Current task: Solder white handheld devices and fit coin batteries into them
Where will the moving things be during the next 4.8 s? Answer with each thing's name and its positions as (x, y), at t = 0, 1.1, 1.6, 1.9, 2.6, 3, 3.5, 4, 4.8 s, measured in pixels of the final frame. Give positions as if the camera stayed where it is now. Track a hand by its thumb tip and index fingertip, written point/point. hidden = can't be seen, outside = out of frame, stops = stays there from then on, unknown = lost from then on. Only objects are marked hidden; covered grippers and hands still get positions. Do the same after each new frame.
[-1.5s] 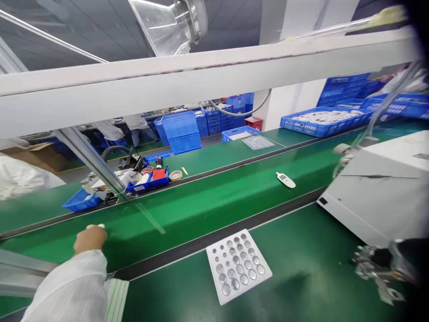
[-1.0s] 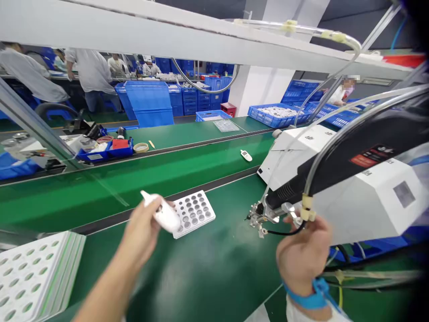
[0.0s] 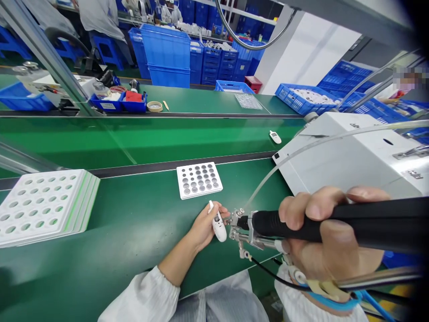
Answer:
white handheld device: (218, 224) (218, 222) (218, 221) (217, 222) (202, 226) (180, 226) (178, 225) (184, 226) (192, 222)
black electric screwdriver: (328, 224) (340, 242) (317, 236) (302, 223) (405, 138) stops
silver coin battery: hidden hidden hidden hidden hidden (188, 181) (196, 205) (197, 216) hidden
left hand: (218, 204)/(220, 207) (216, 203)/(216, 205) (216, 203)/(216, 206) (216, 202)/(216, 208) (205, 202)/(209, 200) (195, 206)/(195, 197) (188, 198)/(198, 197) (194, 200)/(201, 200) (195, 200)/(207, 200)
right hand: (322, 215)/(358, 197) (380, 244)/(419, 224) (308, 229)/(341, 216) (299, 221)/(329, 206) unknown

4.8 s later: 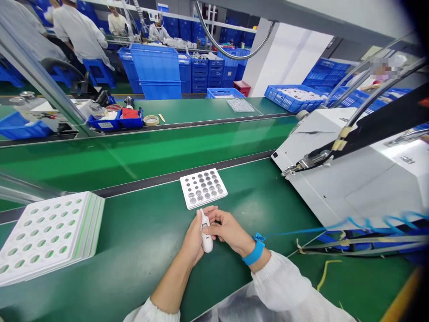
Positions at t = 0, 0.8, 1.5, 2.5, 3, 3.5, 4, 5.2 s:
white handheld device: (206, 233) (161, 141) (178, 145) stops
left hand: (203, 209)/(214, 207) (158, 159)/(156, 151) (148, 188)/(151, 188) (148, 190)/(152, 188) stops
right hand: (204, 230)/(207, 223) (209, 221)/(211, 229) (206, 225)/(207, 232) (207, 229)/(209, 233) unknown

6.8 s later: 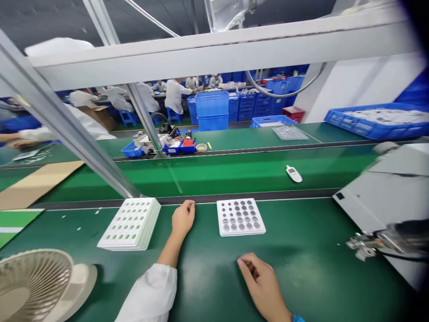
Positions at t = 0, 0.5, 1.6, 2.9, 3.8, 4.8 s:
left hand: (193, 205)/(195, 204) (193, 204)/(194, 204) (206, 207)/(215, 195) (212, 206)/(217, 202) (205, 207)/(214, 200) (208, 207)/(217, 203)
right hand: (239, 262)/(241, 268) (240, 262)/(237, 262) (254, 233)/(263, 220) (257, 233)/(269, 220) (258, 233)/(270, 220) (257, 232)/(266, 219)

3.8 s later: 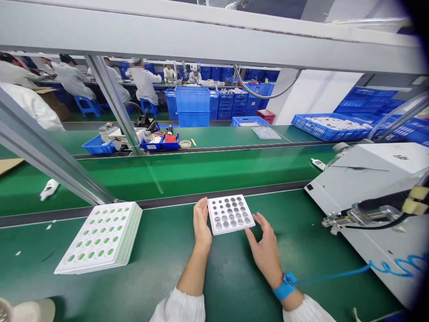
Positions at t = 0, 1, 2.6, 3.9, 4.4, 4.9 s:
white handheld device: (49, 189) (49, 189) (182, 152) (283, 277) (266, 273) (264, 272)
black electric screwdriver: (406, 202) (406, 202) (406, 202) outside outside (395, 270)
left hand: (197, 208)/(204, 200) (199, 208)/(207, 202) (176, 152)/(169, 157) (253, 245)/(258, 246) (247, 244)/(254, 244) (246, 245)/(254, 243)
right hand: (248, 228)/(258, 214) (248, 227)/(254, 213) (251, 227)/(257, 213) outside/(416, 176) outside/(409, 247) (365, 252)/(369, 248)

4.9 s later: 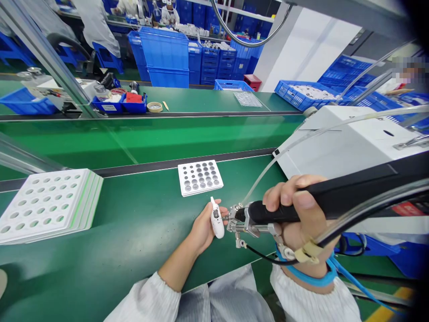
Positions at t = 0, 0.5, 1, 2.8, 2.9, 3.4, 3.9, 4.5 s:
white handheld device: (217, 219) (214, 218) (214, 220) (189, 222) (190, 224) (187, 222) stops
black electric screwdriver: (312, 200) (294, 196) (298, 219) (366, 134) stops
silver coin battery: hidden hidden hidden hidden hidden (188, 181) (199, 209) (197, 212)
left hand: (212, 202)/(220, 201) (210, 200)/(218, 202) (211, 201)/(219, 201) (195, 199)/(203, 198) (196, 200)/(203, 201) (199, 202)/(200, 198) (189, 197)/(200, 194) (189, 198)/(201, 197)
right hand: (294, 190)/(300, 187) (268, 186)/(280, 186) (324, 210)/(324, 201) (195, 198)/(192, 193) (191, 184)/(188, 184) (190, 183)/(188, 182) (205, 214)/(202, 214) (199, 213)/(202, 211)

